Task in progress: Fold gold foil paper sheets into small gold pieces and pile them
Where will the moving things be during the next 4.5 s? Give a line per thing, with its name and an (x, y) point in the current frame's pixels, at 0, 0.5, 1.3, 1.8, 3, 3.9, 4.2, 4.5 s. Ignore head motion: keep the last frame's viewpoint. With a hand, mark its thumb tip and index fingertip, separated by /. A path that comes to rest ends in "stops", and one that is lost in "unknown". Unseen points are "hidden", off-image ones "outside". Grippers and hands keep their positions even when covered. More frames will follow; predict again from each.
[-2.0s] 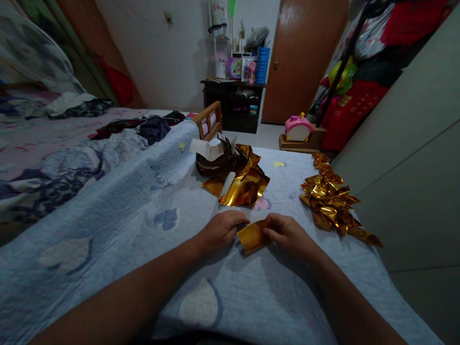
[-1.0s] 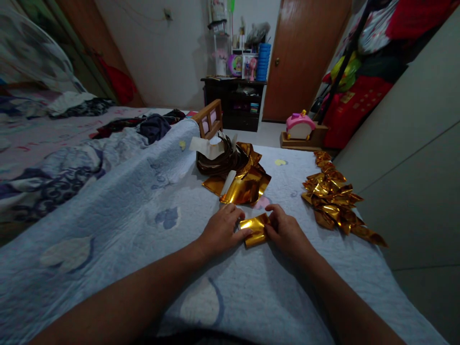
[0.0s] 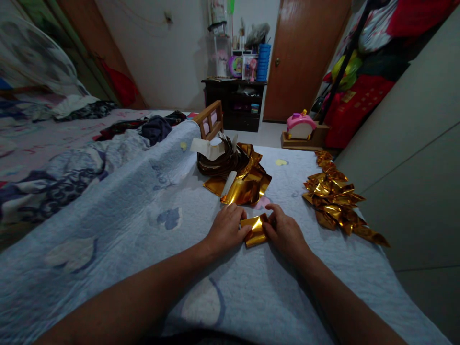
right hand: (267, 223)/(264, 210) (266, 223)/(263, 210) (265, 224)/(261, 210) (265, 221)/(267, 225) (264, 221)/(265, 227) (264, 221)/(265, 223) (265, 221)/(266, 222) (265, 223)/(264, 216)

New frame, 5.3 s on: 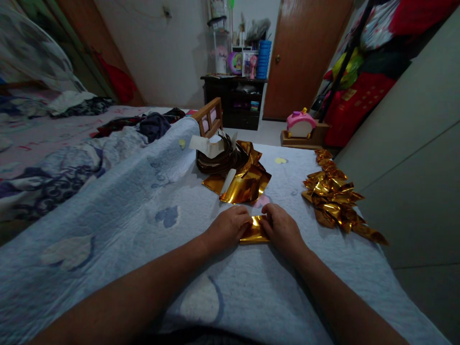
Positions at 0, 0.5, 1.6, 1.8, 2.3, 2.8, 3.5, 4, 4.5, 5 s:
gold foil paper sheet with white back: (255, 230) (254, 231) (255, 231) (255, 230) (255, 232) (255, 223) (253, 223) (254, 223) (254, 223) (254, 219)
left hand: (250, 226)/(252, 230) (253, 239)/(252, 229) (252, 253)/(252, 229) (252, 253)/(253, 229) (253, 256)/(251, 231) (252, 233)/(252, 234) (248, 220)/(247, 230) (246, 209)/(246, 218) (250, 213)/(254, 217) (250, 230)/(253, 232)
right hand: (264, 219)/(262, 218) (260, 225)/(257, 228) (266, 240)/(268, 213) (272, 240)/(269, 214) (265, 246)/(261, 230) (263, 233)/(252, 232) (268, 219)/(266, 226) (273, 213)/(271, 211) (266, 220)/(262, 218) (266, 231)/(263, 231)

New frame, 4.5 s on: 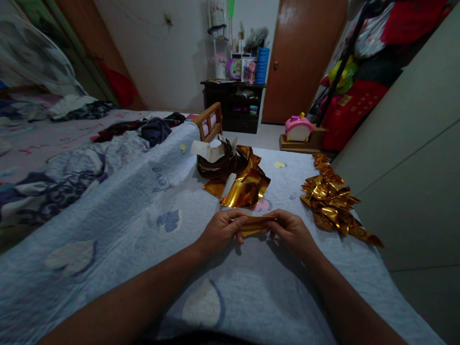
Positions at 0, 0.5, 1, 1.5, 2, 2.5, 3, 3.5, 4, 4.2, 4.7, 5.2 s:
left hand: (250, 217)/(254, 221) (250, 233)/(253, 236) (244, 240)/(246, 243) (248, 234)/(246, 238) (245, 234)/(242, 237) (245, 232)/(244, 236) (246, 233)/(243, 235) (254, 237)/(256, 239) (251, 241)/(249, 246) (248, 237)/(253, 240) (250, 236)/(249, 233) (248, 235)/(247, 232)
right hand: (265, 223)/(262, 222) (266, 234)/(263, 235) (263, 239)/(259, 241) (263, 233)/(261, 240) (264, 231)/(266, 236) (264, 231)/(265, 236) (264, 231)/(266, 236) (261, 230)/(261, 232) (255, 231)/(256, 234) (253, 230)/(256, 233) stops

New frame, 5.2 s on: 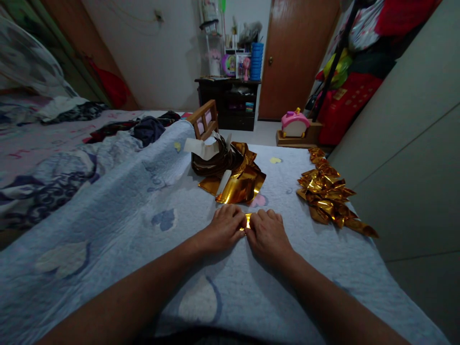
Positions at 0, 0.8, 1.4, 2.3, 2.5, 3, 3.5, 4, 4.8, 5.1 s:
left hand: (244, 231)/(244, 228) (243, 233)/(244, 229) (243, 232)/(245, 232) (250, 227)/(245, 231) (250, 226)/(244, 231) (244, 219)/(242, 225) (244, 214)/(239, 220) (248, 222)/(244, 227) (247, 222)/(246, 222) (244, 221)/(244, 218)
right hand: (247, 226)/(250, 228) (262, 227)/(259, 208) (265, 227)/(260, 223) (249, 228)/(249, 231) (251, 225)/(250, 231) (264, 216)/(262, 225) (261, 222)/(254, 214) (258, 223)/(254, 218) (261, 219)/(260, 216) (262, 219)/(261, 220)

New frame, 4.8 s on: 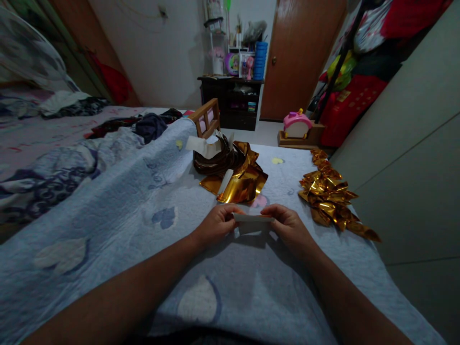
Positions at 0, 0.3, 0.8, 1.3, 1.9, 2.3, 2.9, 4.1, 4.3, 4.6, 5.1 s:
left hand: (248, 223)/(248, 222) (246, 222)/(245, 218) (242, 224)/(249, 221) (248, 222)/(256, 224) (254, 230)/(258, 224) (251, 220)/(247, 214) (244, 221)/(245, 208) (247, 221)/(249, 220) (246, 221)/(248, 219) (245, 220)/(246, 217) (245, 224)/(248, 220)
right hand: (262, 220)/(261, 216) (264, 220)/(262, 221) (267, 219)/(262, 218) (265, 220)/(260, 214) (259, 223)/(257, 221) (253, 227)/(263, 196) (258, 227)/(254, 224) (263, 218)/(266, 208) (272, 222)/(265, 213) (270, 227)/(259, 212) (262, 242)/(250, 233)

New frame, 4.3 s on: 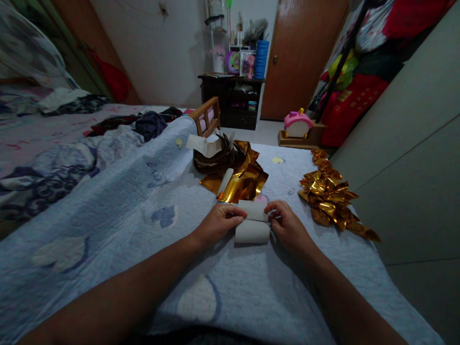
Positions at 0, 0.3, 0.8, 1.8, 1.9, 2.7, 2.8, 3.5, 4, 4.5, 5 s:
gold foil paper sheet with white back: (252, 222) (253, 222) (250, 226) (247, 223) (247, 222) (249, 212) (251, 210) (253, 208) (253, 209) (255, 210) (255, 212)
left hand: (246, 220)/(248, 218) (245, 219)/(246, 217) (245, 223)/(248, 220) (246, 220)/(246, 215) (247, 219)/(246, 214) (244, 214)/(243, 209) (244, 215)/(244, 210) (245, 220)/(248, 213) (244, 217)/(244, 216) stops
right hand: (272, 221)/(265, 213) (270, 227)/(260, 212) (262, 242)/(250, 233) (253, 239)/(240, 229) (252, 238)/(239, 233) (259, 225)/(254, 226) (260, 222)/(259, 222) (261, 216)/(265, 219) (261, 215)/(271, 208) (261, 214)/(257, 213) (261, 216)/(258, 218)

